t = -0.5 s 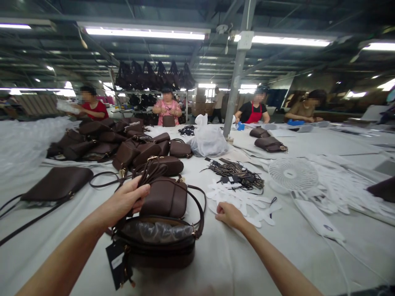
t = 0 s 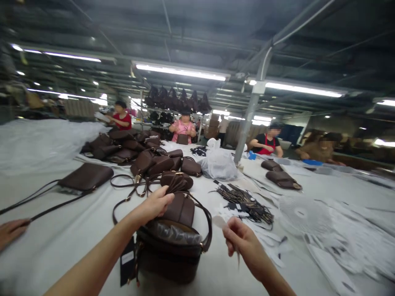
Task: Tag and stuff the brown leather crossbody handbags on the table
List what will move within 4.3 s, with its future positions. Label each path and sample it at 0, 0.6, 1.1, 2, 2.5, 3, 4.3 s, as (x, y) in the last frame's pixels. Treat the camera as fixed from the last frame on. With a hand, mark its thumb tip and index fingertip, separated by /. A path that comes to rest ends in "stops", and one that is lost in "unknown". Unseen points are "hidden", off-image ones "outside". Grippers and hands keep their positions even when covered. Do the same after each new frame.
brown leather crossbody handbag: (168, 249) (157, 214) hidden hidden (166, 233) (169, 237) (165, 241)
white serrated paper strip: (222, 225) (164, 213) (163, 190) (170, 193) (174, 194) (176, 196) (177, 185)
left hand: (175, 198)/(168, 199) (170, 187)/(170, 187) (164, 202)/(176, 186) (169, 187)/(174, 189) (169, 187)/(173, 192) (171, 193)/(177, 191) (170, 192)/(174, 195)
right hand: (221, 226)/(224, 235) (169, 210)/(174, 210) (169, 200)/(169, 202) unknown

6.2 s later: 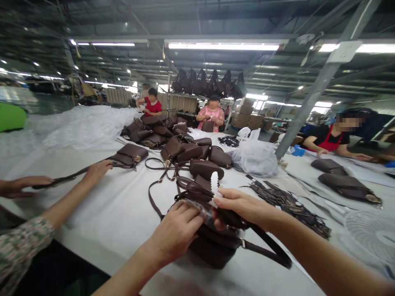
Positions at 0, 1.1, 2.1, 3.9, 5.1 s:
brown leather crossbody handbag: (209, 234) (212, 227) (198, 234) (227, 243) (221, 234)
left hand: (201, 226)/(207, 220) (203, 234)/(210, 230) (209, 251)/(204, 257) (213, 256)/(213, 246) (221, 225)/(223, 232)
right hand: (213, 198)/(217, 208) (217, 209)/(225, 214) (217, 240)/(217, 248) (230, 216)/(214, 212) (243, 223)/(236, 224)

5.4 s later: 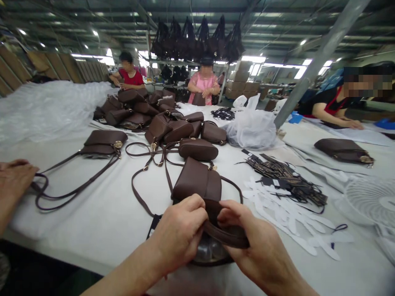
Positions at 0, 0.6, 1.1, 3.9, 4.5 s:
brown leather crossbody handbag: (207, 238) (214, 238) (218, 249) (247, 279) (226, 281)
left hand: (198, 220)/(206, 230) (179, 213)/(193, 212) (243, 264)/(251, 259) (215, 238)/(220, 245) (210, 250)/(211, 255)
right hand: (226, 228)/(221, 208) (244, 228)/(232, 215) (248, 240)/(227, 214) unknown

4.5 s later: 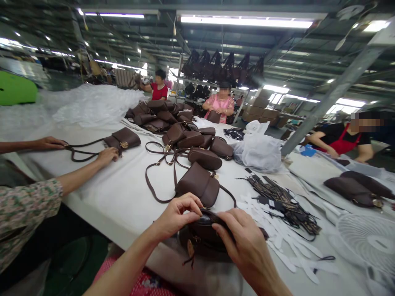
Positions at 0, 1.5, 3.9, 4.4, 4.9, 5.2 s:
brown leather crossbody handbag: (207, 237) (226, 244) hidden hidden (235, 219) (219, 223)
left hand: (200, 217)/(200, 219) (218, 226)/(220, 209) unknown
right hand: (219, 222)/(216, 215) (225, 217)/(211, 200) unknown

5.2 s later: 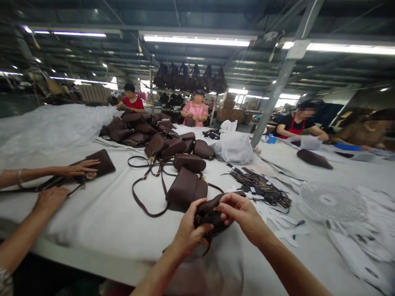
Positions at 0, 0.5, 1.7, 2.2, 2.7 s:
brown leather crossbody handbag: (211, 218) (215, 220) (221, 221) (216, 212) hidden
left hand: (211, 221)/(206, 198) (214, 226)/(211, 212) (211, 221)/(213, 210) unknown
right hand: (218, 201)/(221, 204) (208, 212)/(211, 213) (206, 213)/(207, 222) (223, 216)/(232, 217) (260, 166)/(261, 165)

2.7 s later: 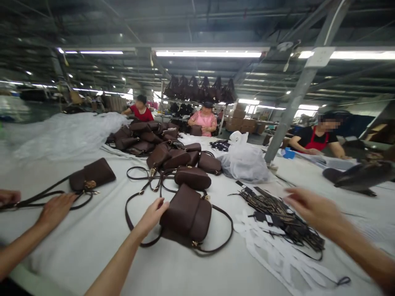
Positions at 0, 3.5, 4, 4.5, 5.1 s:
brown leather crossbody handbag: (187, 215) hidden hidden (198, 243) (198, 243)

